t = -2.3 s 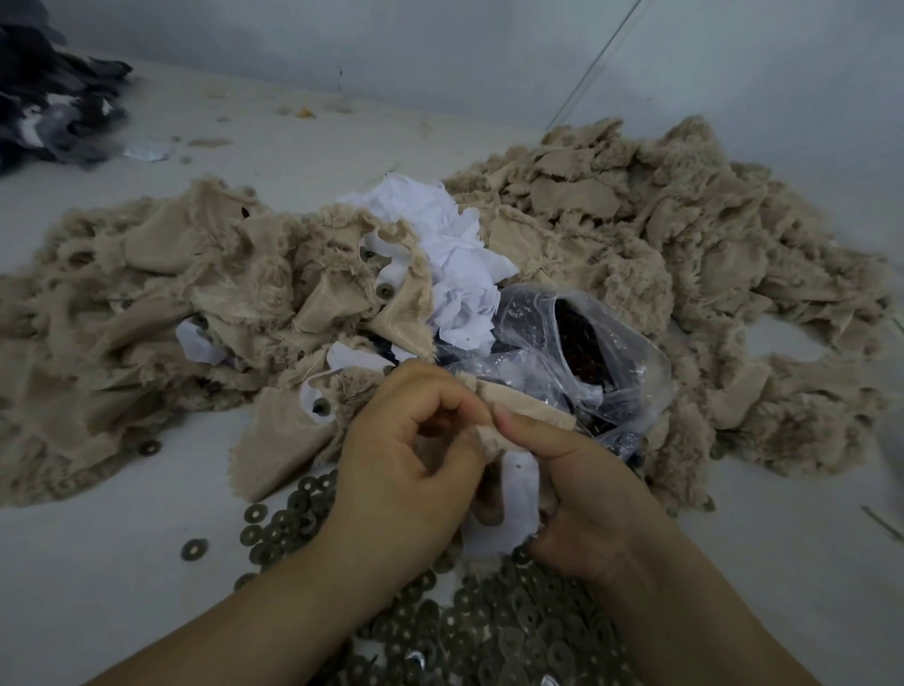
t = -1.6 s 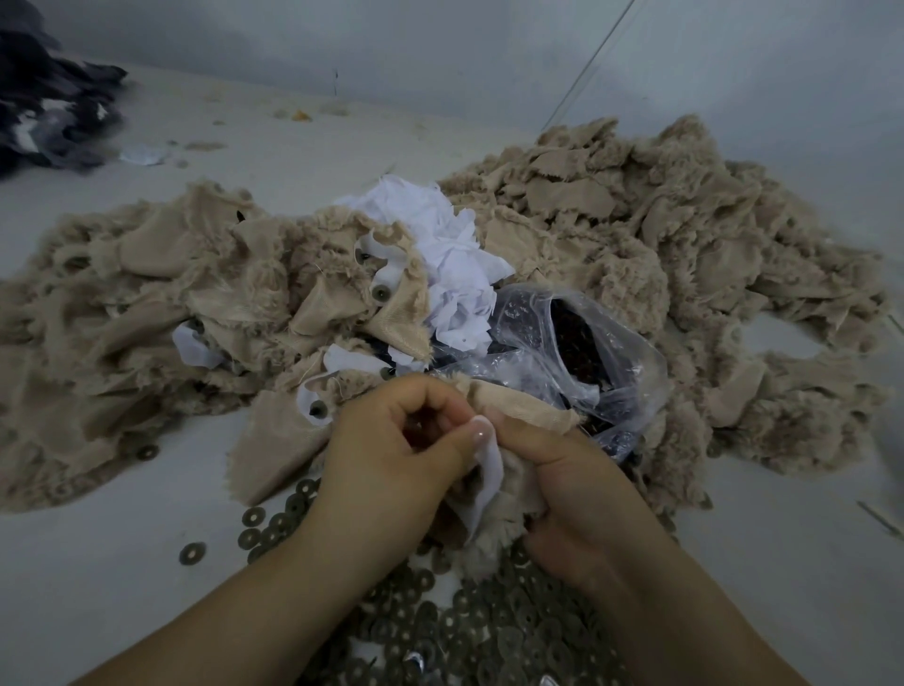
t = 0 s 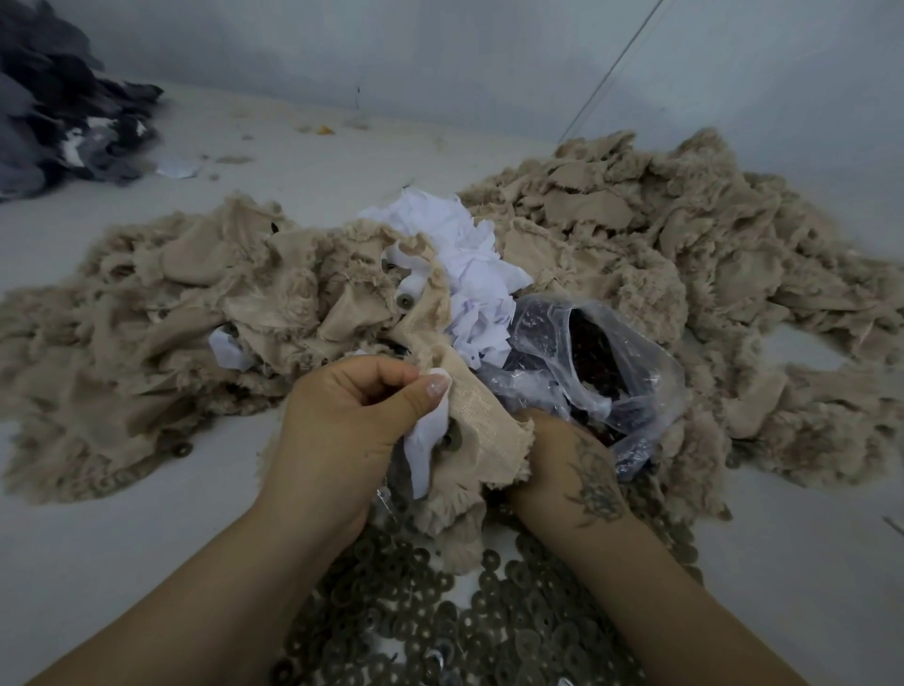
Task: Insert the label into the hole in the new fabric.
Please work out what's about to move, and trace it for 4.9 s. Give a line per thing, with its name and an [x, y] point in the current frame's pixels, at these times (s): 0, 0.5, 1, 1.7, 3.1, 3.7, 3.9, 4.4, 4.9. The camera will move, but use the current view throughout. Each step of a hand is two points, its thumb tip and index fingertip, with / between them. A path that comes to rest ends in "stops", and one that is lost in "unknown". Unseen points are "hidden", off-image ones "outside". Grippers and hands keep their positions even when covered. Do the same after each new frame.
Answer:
beige plush fabric piece: [473, 453] [478, 454] [474, 453] [520, 462] [537, 454] [515, 462] [521, 462] stops
white fabric label: [427, 436] [434, 440] [431, 438] [480, 468] [498, 459] [482, 462] [493, 451] [491, 457] [495, 460]
left hand: [440, 375]/[438, 387] [448, 389]/[448, 396] [443, 380]/[443, 393] [508, 415]/[495, 419] [507, 407]/[510, 428] [503, 410]/[491, 425] [507, 427]/[498, 397] [499, 417]/[502, 408] [491, 407]/[483, 415]
right hand: [486, 469]/[470, 438] [487, 448]/[479, 424] [517, 449]/[492, 431] [495, 425]/[474, 425] [554, 464]/[540, 438] [509, 397]/[479, 414] [513, 407]/[490, 406] [518, 405]/[506, 404] [521, 403]/[507, 403]

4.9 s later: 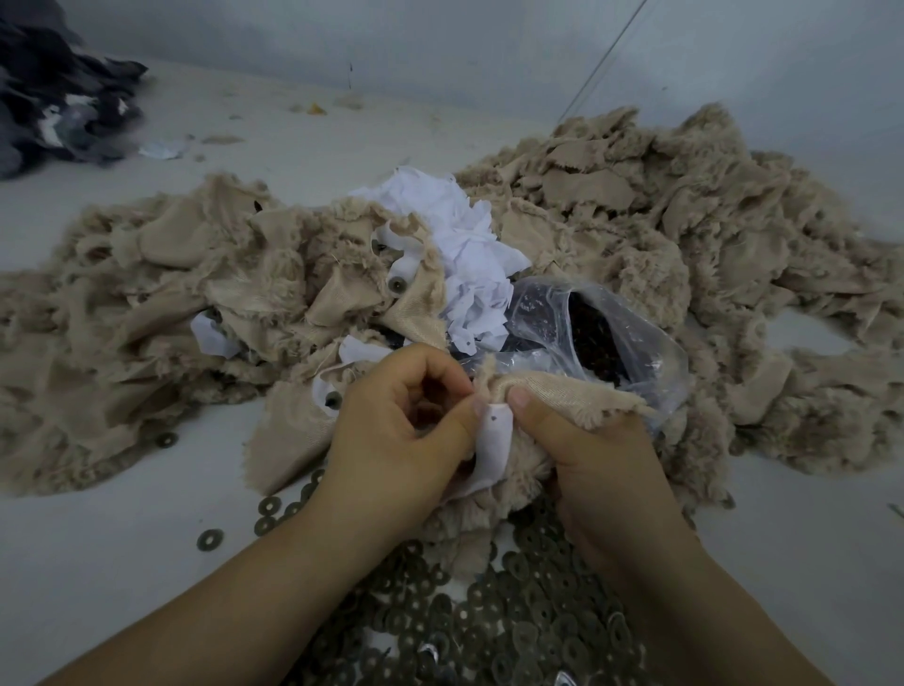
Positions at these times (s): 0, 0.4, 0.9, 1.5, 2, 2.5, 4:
beige plush fabric piece: [523, 453] [518, 451] [521, 460] [519, 463] [526, 458] [520, 464] [531, 471]
white fabric label: [490, 450] [487, 448] [490, 451] [489, 455] [497, 451] [492, 460] [502, 478]
left hand: [487, 395]/[478, 403] [493, 401]/[489, 404] [505, 408]/[496, 412] [490, 401]/[492, 409] [498, 398]/[509, 378] [494, 409]/[497, 415] [477, 409]/[489, 398]
right hand: [519, 390]/[503, 390] [509, 409]/[501, 418] [505, 407]/[514, 439] [507, 422]/[479, 421] [502, 410]/[498, 412] [502, 408]/[515, 444] [504, 415]/[501, 424]

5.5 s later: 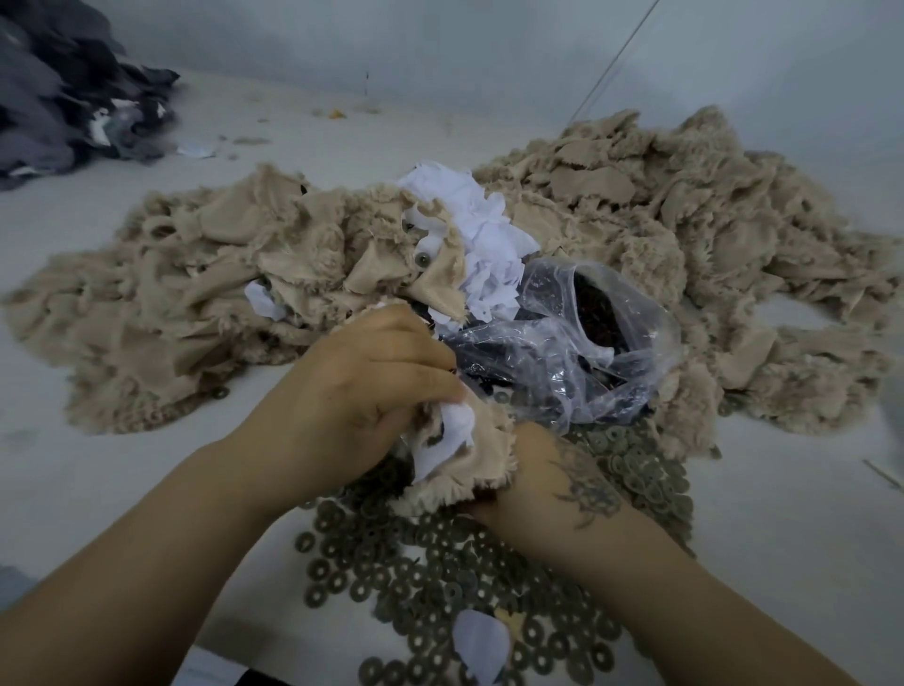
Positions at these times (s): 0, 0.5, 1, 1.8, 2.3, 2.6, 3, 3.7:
beige plush fabric piece: hidden hidden [489, 453] [514, 459] [518, 450] [511, 444] [505, 440] [516, 357]
white fabric label: hidden hidden [466, 440] [503, 439] [514, 431] [502, 422] [496, 415] [501, 333]
dark round washer: hidden hidden [504, 394] [501, 369] [498, 362] [491, 354] hidden hidden

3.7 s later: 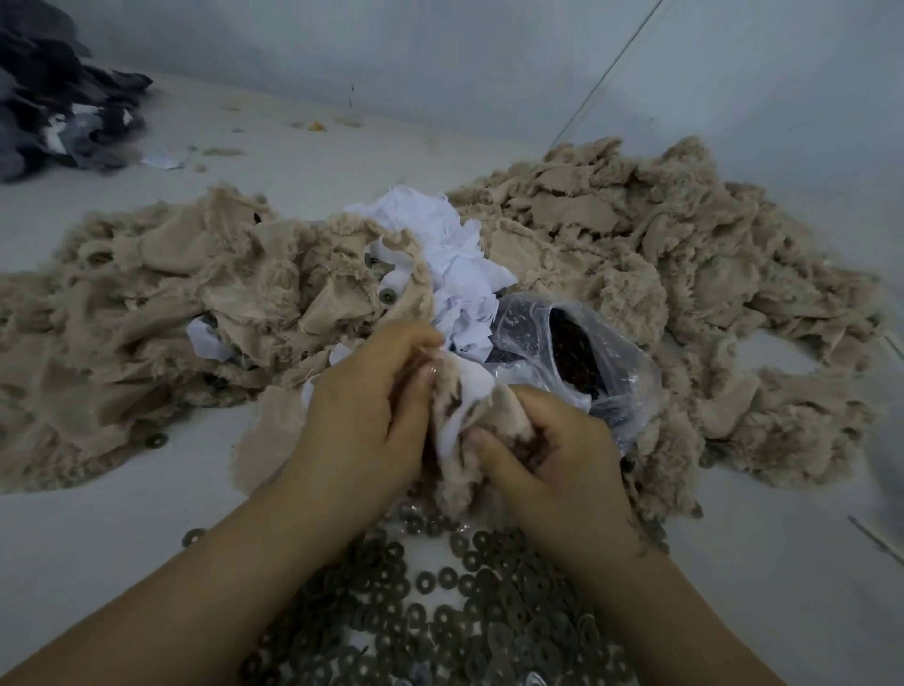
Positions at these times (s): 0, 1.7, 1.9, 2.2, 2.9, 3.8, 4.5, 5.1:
beige plush fabric piece: [477, 424] [338, 331] stops
beige plush fabric piece: hidden [672, 431] [664, 432] [581, 400] [536, 435] [469, 462] [473, 449] [486, 446]
clear plastic bag of dark parts: [572, 368] [577, 372] [575, 374] [570, 349] stops
left hand: [433, 357]/[448, 335] [552, 435]/[561, 431] [543, 445]/[551, 441] [602, 425]/[610, 395] [493, 426]/[498, 429] [447, 339]/[420, 413] [416, 351]/[423, 386] [450, 367]/[445, 413]
right hand: [468, 420]/[471, 425] [657, 412]/[666, 398] [675, 397]/[677, 392] [593, 359]/[578, 356] [551, 379]/[517, 386] [543, 368]/[483, 380] [523, 391]/[483, 387] [502, 393]/[468, 382]

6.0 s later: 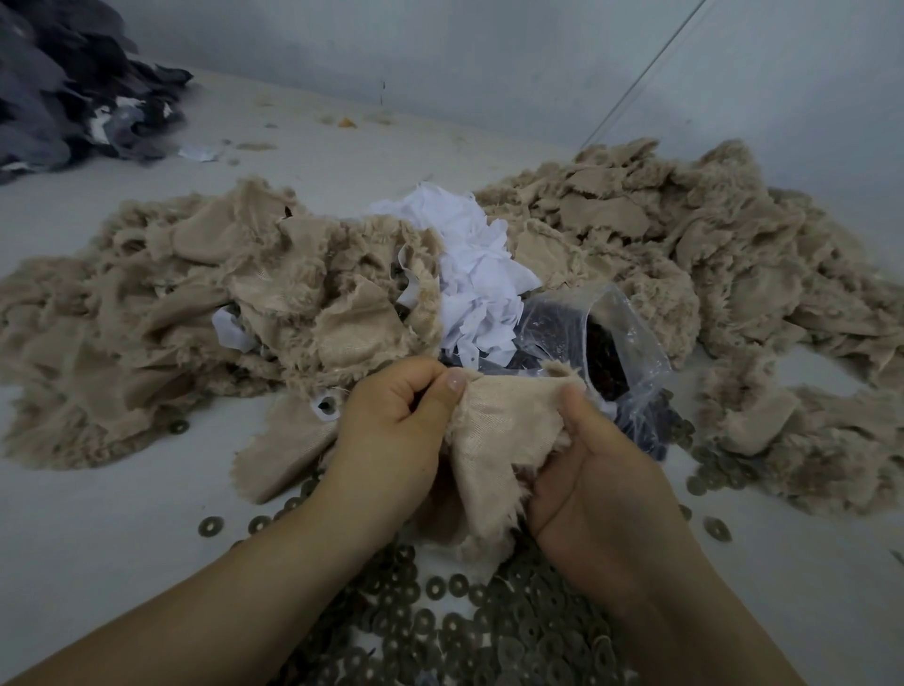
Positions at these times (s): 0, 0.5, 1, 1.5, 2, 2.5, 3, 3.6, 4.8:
beige plush fabric piece: [494, 455] [508, 471] [510, 480] [513, 487] [515, 464] [513, 468] [510, 460] [520, 453] [511, 460]
clear plastic bag of dark parts: [593, 361] [593, 361] [593, 361] [593, 361] [570, 379] [572, 382] [570, 378] [593, 368] [593, 368]
left hand: [452, 366]/[447, 415] [487, 403]/[474, 437] [492, 390]/[483, 434] [501, 405]/[494, 441] [494, 391]/[493, 425] [494, 396]/[494, 427] [488, 386]/[485, 422] [496, 395]/[489, 417] [485, 383]/[488, 416]
right hand: [561, 382]/[489, 375] [515, 404]/[477, 399] [504, 411]/[464, 405] [501, 419]/[449, 435] [605, 386]/[595, 364] [601, 423]/[589, 415] [593, 392]/[593, 382] [510, 410]/[500, 418] [506, 405]/[492, 387]

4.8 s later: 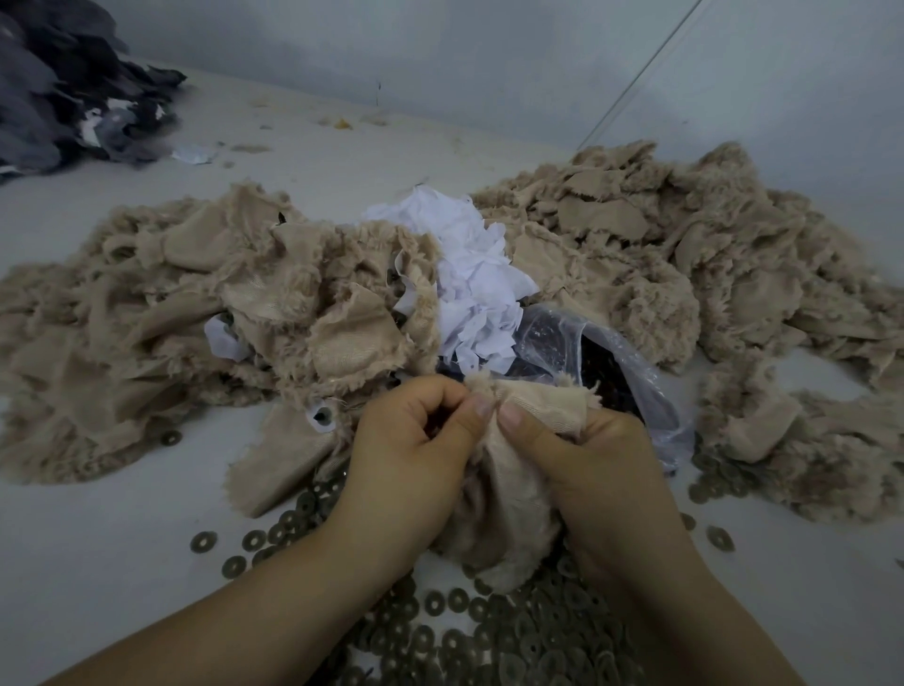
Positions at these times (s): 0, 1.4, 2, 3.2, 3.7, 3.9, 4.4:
left hand: [485, 394]/[487, 429] [484, 398]/[484, 428] [500, 413]/[492, 440] [500, 411]/[492, 429] [500, 418]/[483, 438] [507, 436]/[495, 449] [522, 424]/[505, 431]
right hand: [506, 417]/[491, 398] [509, 412]/[501, 396] [510, 414]/[502, 413] [503, 417]/[497, 403] [502, 405]/[510, 447] [500, 427]/[506, 438] [519, 410]/[513, 415]

